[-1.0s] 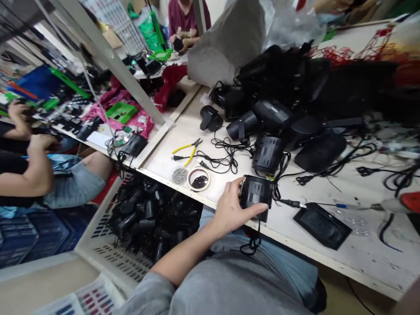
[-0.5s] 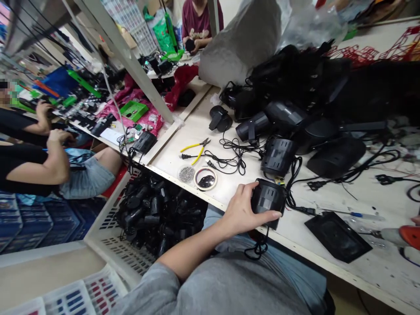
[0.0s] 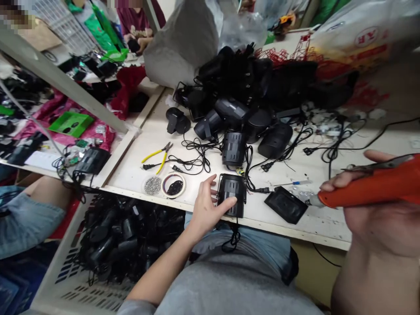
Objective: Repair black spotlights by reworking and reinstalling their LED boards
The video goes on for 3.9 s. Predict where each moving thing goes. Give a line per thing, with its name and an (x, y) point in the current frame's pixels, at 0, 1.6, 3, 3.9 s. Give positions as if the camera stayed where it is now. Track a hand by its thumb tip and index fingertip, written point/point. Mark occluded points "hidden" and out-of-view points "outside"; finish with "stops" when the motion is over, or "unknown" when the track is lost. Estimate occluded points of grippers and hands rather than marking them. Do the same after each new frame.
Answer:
black spotlight body: (232, 195) (240, 192) (243, 196) (239, 197)
black vented spotlight cover: (232, 192) (240, 188) (243, 192) (238, 194)
orange electric screwdriver: (377, 186) (288, 190) (274, 181) hidden
left hand: (234, 198)/(216, 176) (242, 206)/(237, 178) (246, 209)/(239, 183) (247, 214)/(237, 183)
right hand: outside/(365, 160) (266, 196)/(248, 188) (275, 181)/(249, 165) unknown

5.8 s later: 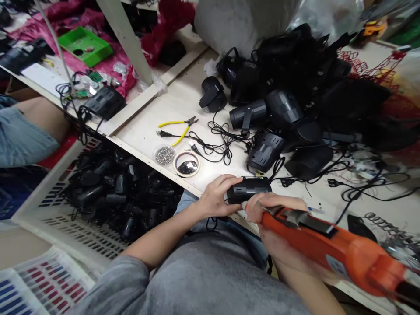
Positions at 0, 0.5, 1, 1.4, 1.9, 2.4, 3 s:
orange electric screwdriver: (331, 247) outside outside stops
left hand: (241, 203)/(244, 180) (252, 205)/(238, 184) (250, 210)/(236, 184) (235, 203)/(237, 183) (235, 203)/(237, 181) (235, 203)/(233, 175) (238, 202)/(233, 178)
right hand: (267, 211)/(266, 204) (415, 254)/(372, 170) (298, 223)/(323, 187) (236, 204)/(256, 175) (237, 204)/(256, 175) (235, 203)/(253, 172) (260, 192)/(258, 178)

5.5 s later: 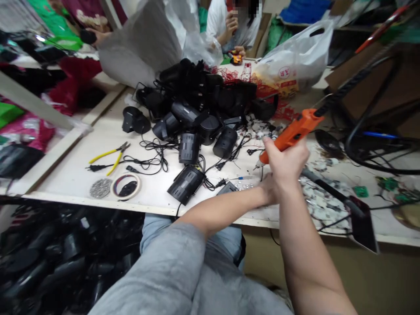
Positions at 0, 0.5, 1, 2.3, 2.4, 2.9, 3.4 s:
black spotlight body: (186, 185) (186, 185) (182, 190) stops
black vented spotlight cover: (186, 182) (186, 182) (182, 187) (182, 190) stops
orange electric screwdriver: (290, 136) (235, 149) (107, 179) (144, 164) (146, 165) (162, 157) (155, 152)

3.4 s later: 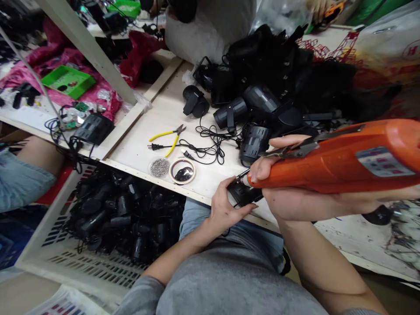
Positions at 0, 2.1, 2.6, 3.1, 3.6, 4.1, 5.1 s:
black spotlight body: (243, 192) (256, 190) (254, 188) (251, 188) (247, 192) (247, 188) (254, 187)
black vented spotlight cover: (242, 189) (255, 186) (253, 184) (251, 184) (251, 184) (285, 172) (334, 127)
orange electric screwdriver: (338, 164) hidden hidden outside stops
left hand: (255, 205)/(233, 178) (242, 181)/(237, 183) (250, 206)/(240, 178) (249, 205)/(234, 177) (240, 200)/(231, 175) (246, 202)/(234, 175) (249, 202)/(229, 161)

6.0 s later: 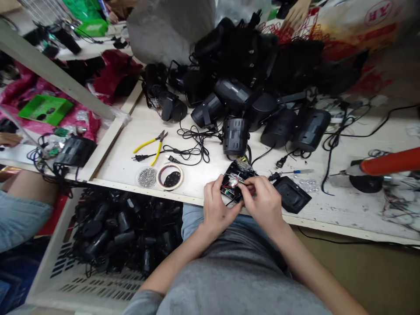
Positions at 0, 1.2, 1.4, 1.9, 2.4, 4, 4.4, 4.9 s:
black spotlight body: (235, 182) (229, 173) stops
soldering iron: outside outside outside outside outside hidden (378, 288) (374, 286)
round LED board assembly: (235, 183) (284, 178) (295, 190) (305, 193) stops
black power cord: hidden (236, 218) (231, 225) (188, 165) (206, 186) stops
left hand: (237, 196)/(222, 174) (229, 217)/(231, 221) (224, 233)/(222, 241) (225, 189)/(228, 188) (272, 210)/(282, 209) (284, 202)/(286, 204) (286, 203)/(286, 201) (287, 204)/(286, 200)
right hand: (243, 183)/(243, 186) (289, 182)/(295, 190) (296, 195)/(300, 202) (302, 207)/(297, 208) (303, 208)/(295, 207) unknown

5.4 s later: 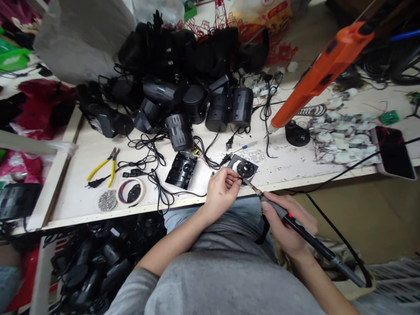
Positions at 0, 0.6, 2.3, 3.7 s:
orange electric screwdriver: (318, 77) (318, 77) (318, 77) (345, 155)
soldering iron: (297, 225) (312, 228) hidden hidden
left hand: (239, 181)/(237, 178) (239, 182)/(235, 178) (237, 183)/(238, 179) (255, 183)/(247, 164)
right hand: (264, 200)/(262, 193) (280, 201)/(285, 190) unknown

